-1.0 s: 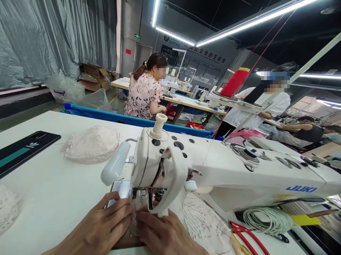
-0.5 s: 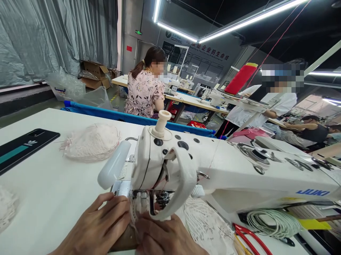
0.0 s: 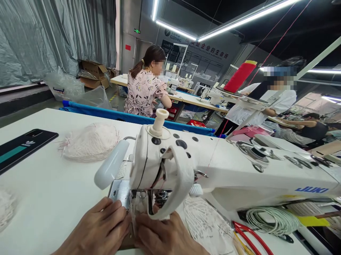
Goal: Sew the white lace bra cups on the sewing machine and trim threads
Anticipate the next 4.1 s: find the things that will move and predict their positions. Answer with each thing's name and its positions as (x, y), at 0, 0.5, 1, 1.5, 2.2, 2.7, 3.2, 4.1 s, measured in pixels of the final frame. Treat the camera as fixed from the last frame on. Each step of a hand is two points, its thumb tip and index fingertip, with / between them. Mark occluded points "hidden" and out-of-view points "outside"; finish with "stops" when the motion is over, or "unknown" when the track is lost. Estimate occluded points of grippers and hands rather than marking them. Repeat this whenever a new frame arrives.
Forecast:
white lace bra cup: (136, 212) (138, 210) (138, 211) (138, 210) (133, 222) (129, 228) (138, 202) hidden
left hand: (125, 221)/(132, 221) (127, 226)/(135, 227) (127, 226)/(132, 233) (124, 225)/(138, 218) (126, 216)/(138, 215) (126, 216)/(137, 208) (122, 212)/(136, 203) unknown
right hand: (137, 234)/(141, 233) (139, 228)/(143, 240) (143, 228)/(145, 246) (135, 238)/(141, 247) (133, 246)/(137, 209) outside/(134, 212) outside/(135, 210) unknown

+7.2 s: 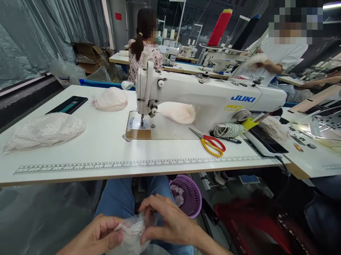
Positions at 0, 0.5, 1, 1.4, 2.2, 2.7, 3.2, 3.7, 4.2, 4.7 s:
white lace bra cup: (129, 237) (124, 244) (120, 250) (127, 249) outside (116, 238) (118, 210) (120, 234) (124, 236) (121, 245)
left hand: (124, 234)/(137, 232) (119, 234)/(121, 249) outside (121, 251)/outside (112, 253)/outside (117, 226)/(116, 240) (104, 210)/(108, 194) (120, 232)/(108, 242) (118, 237)/(114, 246) (117, 242)/(115, 254)
right hand: (138, 243)/(141, 215) outside/(136, 236) (129, 254)/(132, 245) (142, 249)/(143, 243) outside (143, 208)/(138, 206) (117, 215)/(113, 216) (123, 242)/(124, 231) (119, 240)/(130, 234) (122, 245)/(127, 241)

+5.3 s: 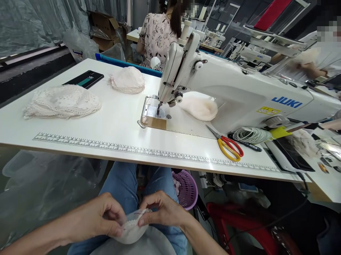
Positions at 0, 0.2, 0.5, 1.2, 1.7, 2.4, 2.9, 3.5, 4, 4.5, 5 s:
left hand: (124, 232)/(124, 236) (121, 233)/(126, 235) (120, 239)/(125, 236) (116, 242)/(119, 245) (108, 245)/(122, 246) (125, 239)/(118, 242) (127, 241)/(122, 242) (124, 240)/(117, 243) (131, 227)/(118, 238) (130, 233)/(113, 236) (127, 233)/(114, 238)
right hand: (139, 229)/(138, 222) (141, 234)/(139, 223) (137, 234)/(139, 224) (145, 228)/(145, 219) (145, 232)/(144, 220) (139, 241)/(137, 222) (135, 235)/(138, 231) (135, 236)/(139, 232) (133, 240)/(137, 226) (133, 239)/(137, 227) (134, 227)/(136, 226)

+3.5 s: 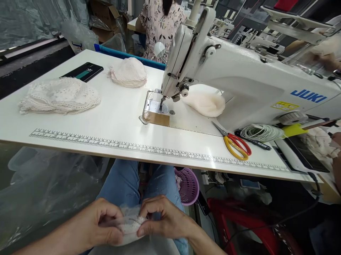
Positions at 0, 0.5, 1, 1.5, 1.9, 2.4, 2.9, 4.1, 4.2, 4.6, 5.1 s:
white lace bra cup: (129, 227) (131, 231) (131, 231) (133, 233) (131, 233) (134, 234) (132, 233) (132, 233) (133, 232) (129, 232) (130, 229)
left hand: (126, 240)/(119, 242) (133, 226)/(120, 237) (132, 232)/(115, 235) (129, 232)/(115, 237) (129, 234)/(115, 237) (124, 236)/(115, 238) (129, 235)/(115, 235) unknown
right hand: (137, 239)/(141, 232) (134, 243)/(138, 226) (134, 241)/(139, 226) (135, 229)/(138, 225) (136, 244)/(140, 220) (136, 221)/(142, 224) (134, 222)/(142, 219) (136, 227)/(138, 226) (137, 223)/(139, 225) (132, 234)/(138, 224) (131, 227)/(135, 224)

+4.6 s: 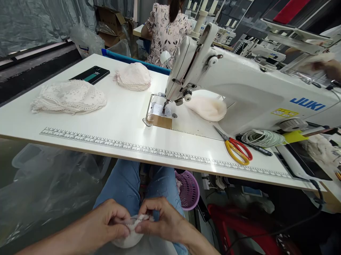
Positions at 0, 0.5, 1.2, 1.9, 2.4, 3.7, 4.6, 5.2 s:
left hand: (125, 232)/(123, 238) (130, 230)/(115, 234) (138, 228)/(133, 233) (143, 231)/(130, 231) (135, 236)/(124, 234) (126, 244)/(127, 239) (129, 231)/(122, 239) (140, 228)/(128, 234)
right hand: (135, 233)/(140, 224) (134, 226)/(137, 224) (136, 225)/(136, 225) (137, 236)/(142, 226) (140, 224)/(144, 225) (143, 225)/(146, 226) (137, 230)/(144, 228) (139, 232)/(141, 228)

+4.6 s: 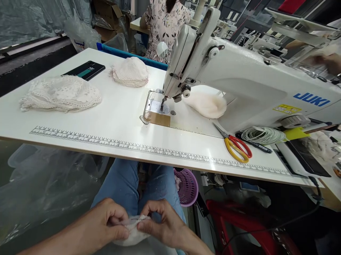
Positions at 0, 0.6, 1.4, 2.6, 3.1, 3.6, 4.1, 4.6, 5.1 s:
white lace bra cup: (133, 231) (134, 233) (133, 235) (142, 230) (153, 221) (140, 229) (136, 233) (139, 238) (139, 236)
red and yellow handled scissors: (234, 145) (234, 145) (234, 145) (234, 145) (234, 145) (232, 146) (191, 226) (175, 231) (173, 232)
left hand: (126, 231)/(118, 240) (137, 229)/(125, 234) (140, 233)/(128, 236) (149, 229)/(135, 222) (150, 221)/(142, 222) (150, 223)/(139, 227) (146, 229)/(143, 231) (146, 232)/(141, 240) (148, 230)/(144, 239)
right hand: (134, 231)/(141, 228) (136, 233)/(138, 228) (138, 229)/(140, 227) (140, 221)/(143, 222) (227, 162)/(216, 165) (233, 151)/(236, 150) (193, 239)/(192, 215) (177, 251)/(175, 228) (174, 254)/(173, 228)

